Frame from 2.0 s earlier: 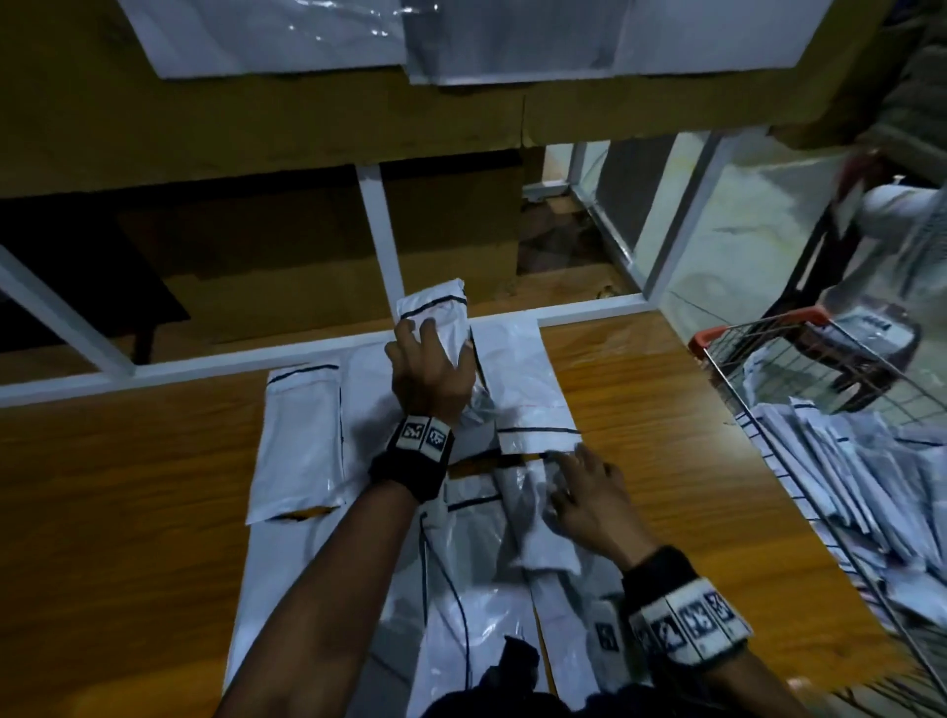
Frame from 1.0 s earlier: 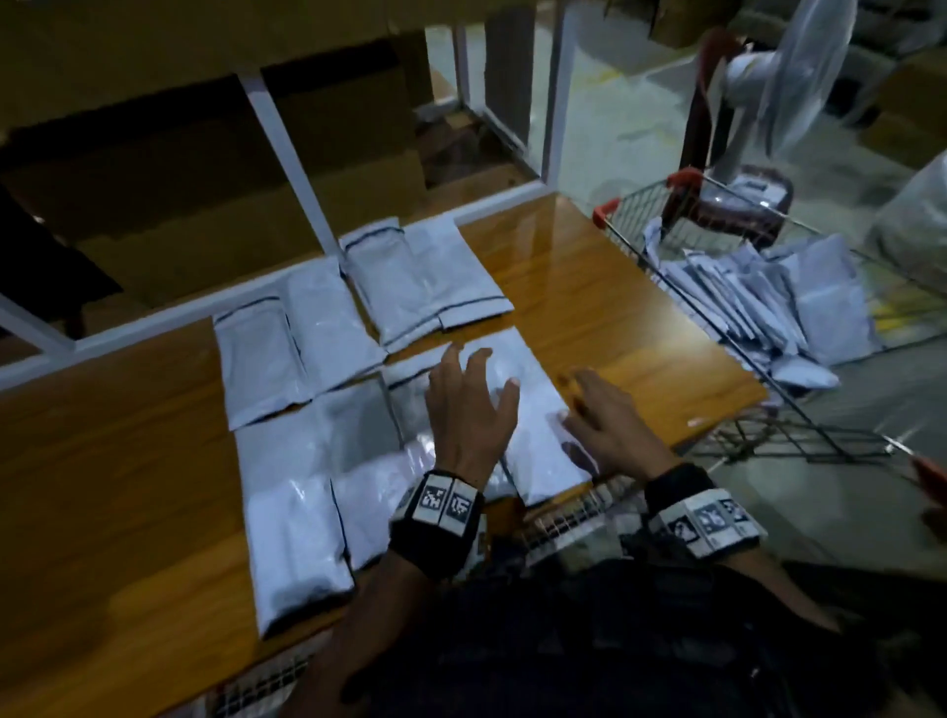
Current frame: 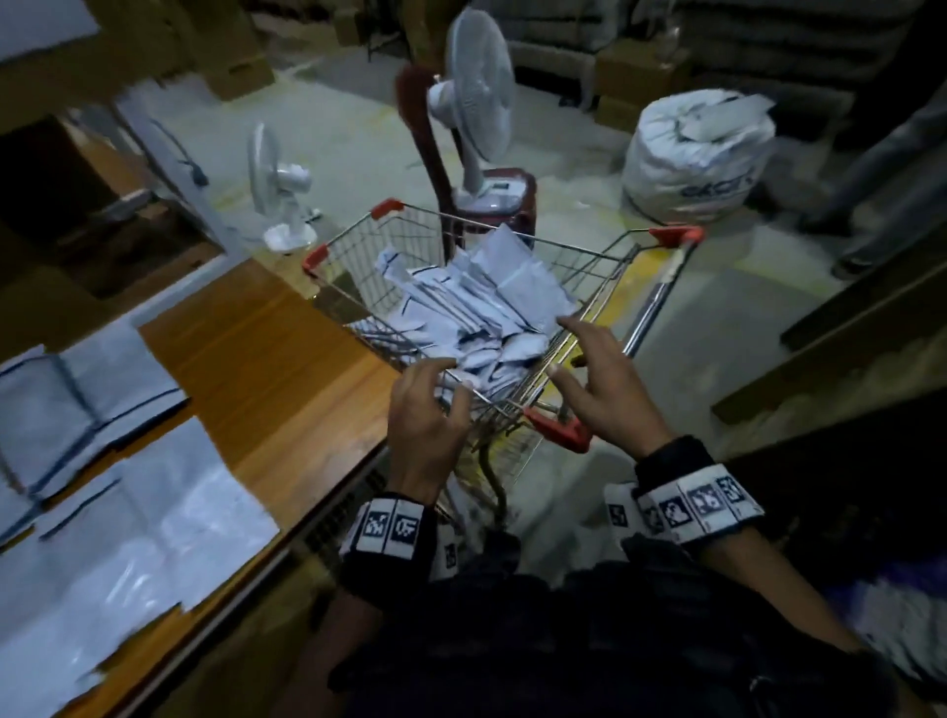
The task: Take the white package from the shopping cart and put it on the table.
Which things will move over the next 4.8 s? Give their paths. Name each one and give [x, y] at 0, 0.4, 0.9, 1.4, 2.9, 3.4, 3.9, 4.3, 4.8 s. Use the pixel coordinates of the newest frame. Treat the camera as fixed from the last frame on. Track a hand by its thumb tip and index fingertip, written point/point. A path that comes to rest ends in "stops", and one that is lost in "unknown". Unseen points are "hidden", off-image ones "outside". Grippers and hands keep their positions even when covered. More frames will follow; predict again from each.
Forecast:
white plastic package: hidden hidden hidden hidden [511, 301] [521, 295] [532, 293] stops
left hand: [464, 384]/[458, 364] [451, 302]/[442, 292] [427, 280]/[422, 274] [434, 297]/[427, 297] [437, 336]/[436, 333] [450, 364]/[448, 348] [453, 387]/[452, 376] [454, 380]/[453, 369] [462, 310]/[456, 303]
right hand: [551, 363]/[558, 318] [508, 319]/[517, 288] [478, 302]/[484, 300] [453, 361]/[455, 355] [518, 278]/[550, 270] [499, 330]/[538, 303] [507, 328]/[547, 305] stops

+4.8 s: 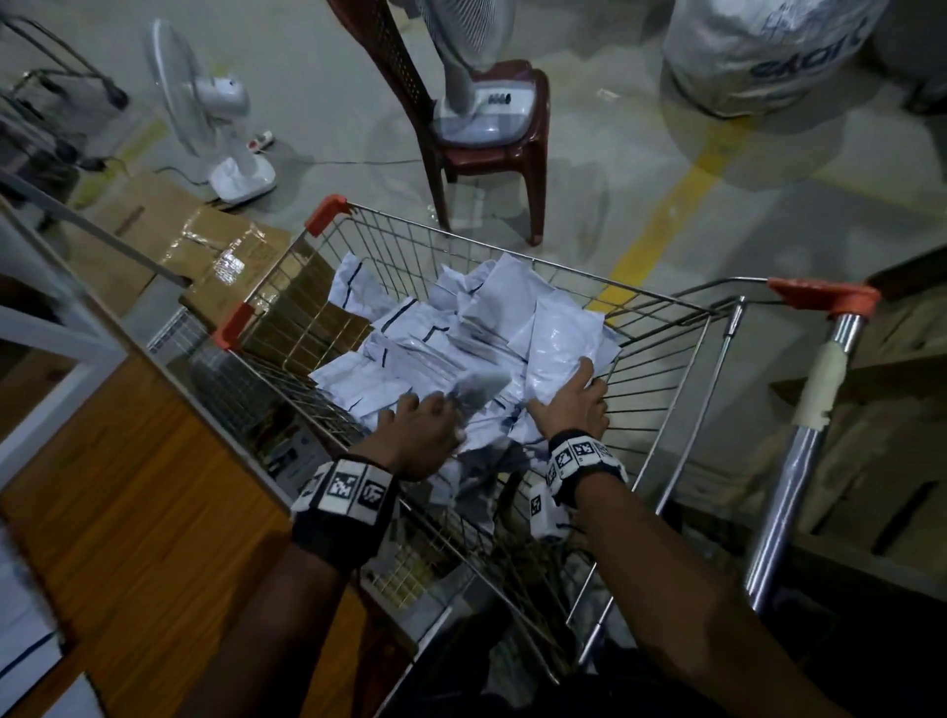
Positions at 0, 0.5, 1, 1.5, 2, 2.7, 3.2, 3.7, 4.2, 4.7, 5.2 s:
white plastic package: [561, 348] [561, 351] [554, 355] [544, 349] [516, 385] outside outside outside outside outside outside
glossy white striped package: [473, 397] [448, 347] [450, 347] [418, 331] [283, 499] outside outside outside outside outside outside
left hand: [459, 428]/[450, 398] [470, 364]/[434, 355] [486, 381]/[423, 359] [449, 354]/[364, 308] [325, 534]/[201, 483] outside outside outside outside outside outside
right hand: [526, 402]/[581, 365] [527, 405]/[580, 365] [506, 414]/[577, 361] [521, 398]/[546, 340] [507, 471]/[524, 386] outside outside outside outside outside outside

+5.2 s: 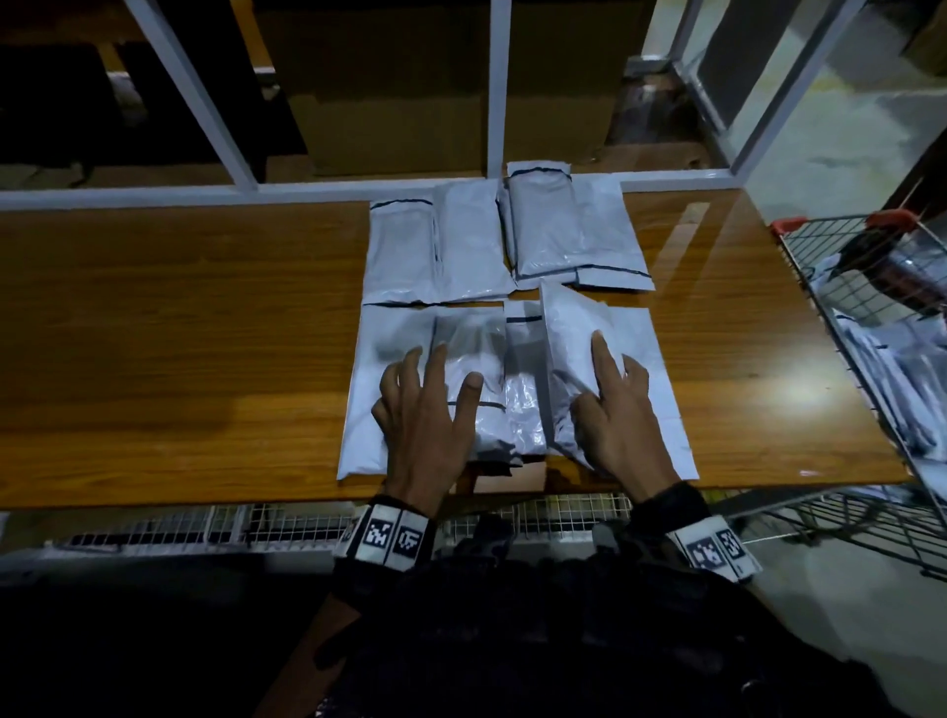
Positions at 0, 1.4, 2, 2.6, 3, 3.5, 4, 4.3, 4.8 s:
white plastic package: [577, 363] [525, 343] stops
left hand: [475, 376]/[447, 346] [657, 443]/[649, 387] outside outside outside outside/[939, 354] [934, 381]/[928, 348] [946, 379]/[935, 347] outside/[940, 344]
right hand: [586, 388]/[599, 331] [842, 470]/[876, 424] outside outside outside outside outside outside outside

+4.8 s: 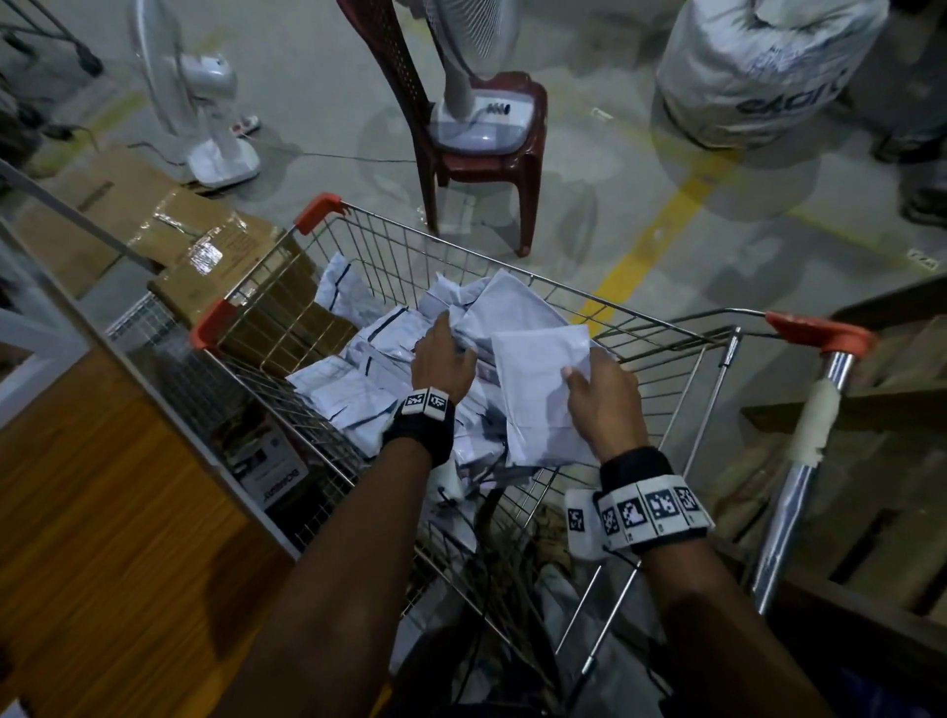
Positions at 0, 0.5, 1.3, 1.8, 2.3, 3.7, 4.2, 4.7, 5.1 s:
small white package: [542, 394] [568, 402] [546, 415] [541, 400] [532, 403] [495, 466] outside outside hidden
long white package: [503, 308] [514, 325] [435, 391] [470, 396] [470, 384] [300, 469] outside outside outside
left hand: [475, 350]/[444, 319] [486, 330]/[471, 324] [386, 320]/[402, 320] [470, 369]/[399, 353] [457, 407]/[415, 353] [336, 458]/[240, 381] outside outside outside
right hand: [568, 367]/[578, 369] [607, 391]/[610, 369] [578, 402]/[585, 386] [570, 384]/[593, 367] [535, 368]/[556, 402] [484, 462]/[545, 376] outside/[297, 622] outside outside

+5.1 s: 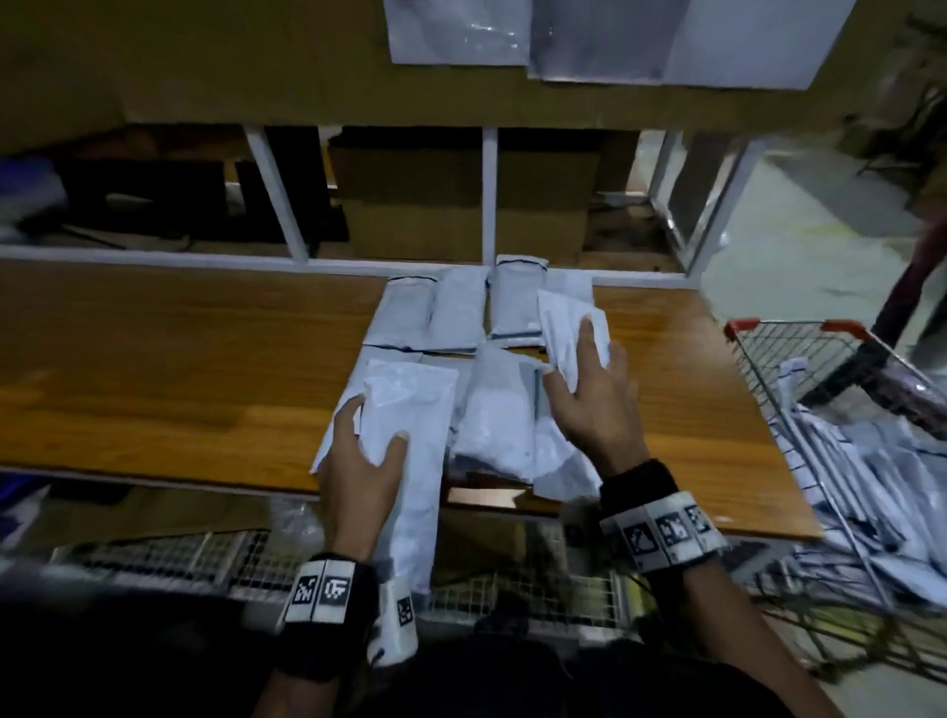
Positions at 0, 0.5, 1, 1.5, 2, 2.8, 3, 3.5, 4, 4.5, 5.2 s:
small white package: [571, 338] [488, 344] [481, 331] [478, 318] [409, 289] [398, 296] [396, 303] [397, 313] [397, 313] [397, 313] hidden
long white package: [407, 452] [349, 385] [375, 396] [382, 401] [366, 403] [366, 403] [366, 403] [366, 403] [366, 403] [366, 403] hidden
left hand: [402, 429]/[366, 395] [349, 368]/[315, 341] [372, 385]/[382, 346] [373, 395]/[390, 354] [348, 366]/[345, 339] [347, 408]/[336, 387] [346, 407]/[337, 386] [359, 368]/[366, 364] [499, 404]/[512, 406] [796, 519]/[798, 507] outside
right hand: [550, 365]/[590, 316] [473, 369]/[509, 328] [469, 355]/[502, 317] [465, 339]/[497, 301] [401, 293]/[427, 268] [374, 311]/[404, 288] [371, 320]/[404, 297] [435, 320]/[453, 304] [569, 430]/[588, 393] outside outside

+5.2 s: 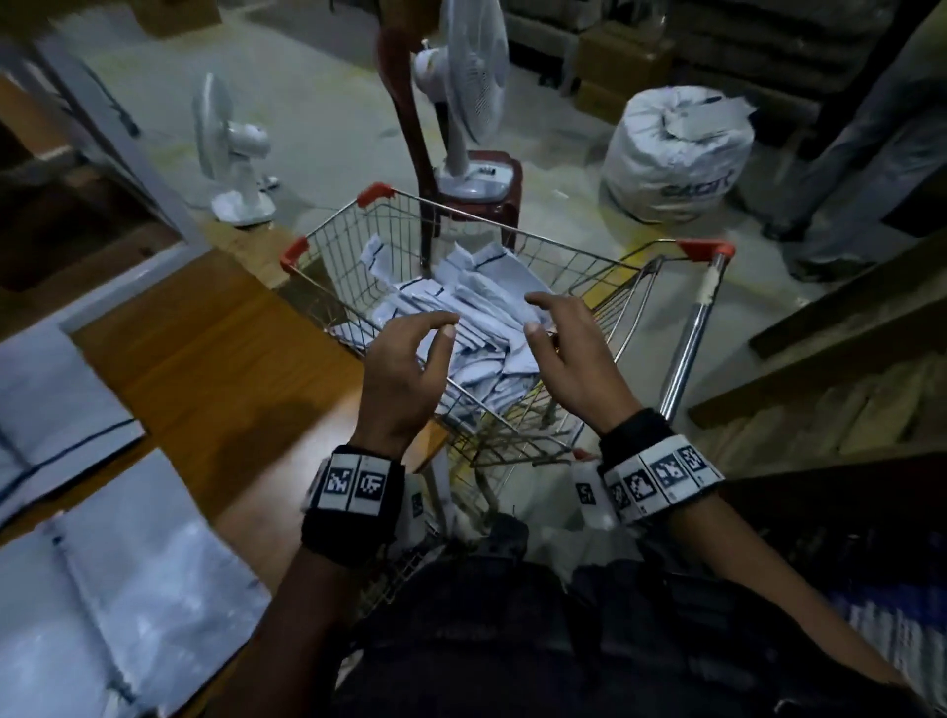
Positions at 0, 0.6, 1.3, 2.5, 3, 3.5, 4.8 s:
padded white package: [511, 277] [511, 277] [511, 284] [531, 341] [526, 349] [520, 344] [523, 337]
crumpled white package: hidden hidden hidden hidden [482, 300] [461, 296] [451, 304]
left hand: [445, 328]/[452, 318] [442, 247]/[449, 246] [451, 284]/[456, 290] [449, 319]/[438, 319] [464, 301]/[477, 289] [453, 252]/[461, 248] [480, 330]/[447, 293]
right hand: [531, 320]/[528, 296] [514, 292]/[527, 299] [503, 318]/[496, 307] [543, 341]/[556, 333] [534, 355]/[549, 326] [534, 337]/[539, 309] [507, 312]/[531, 319]

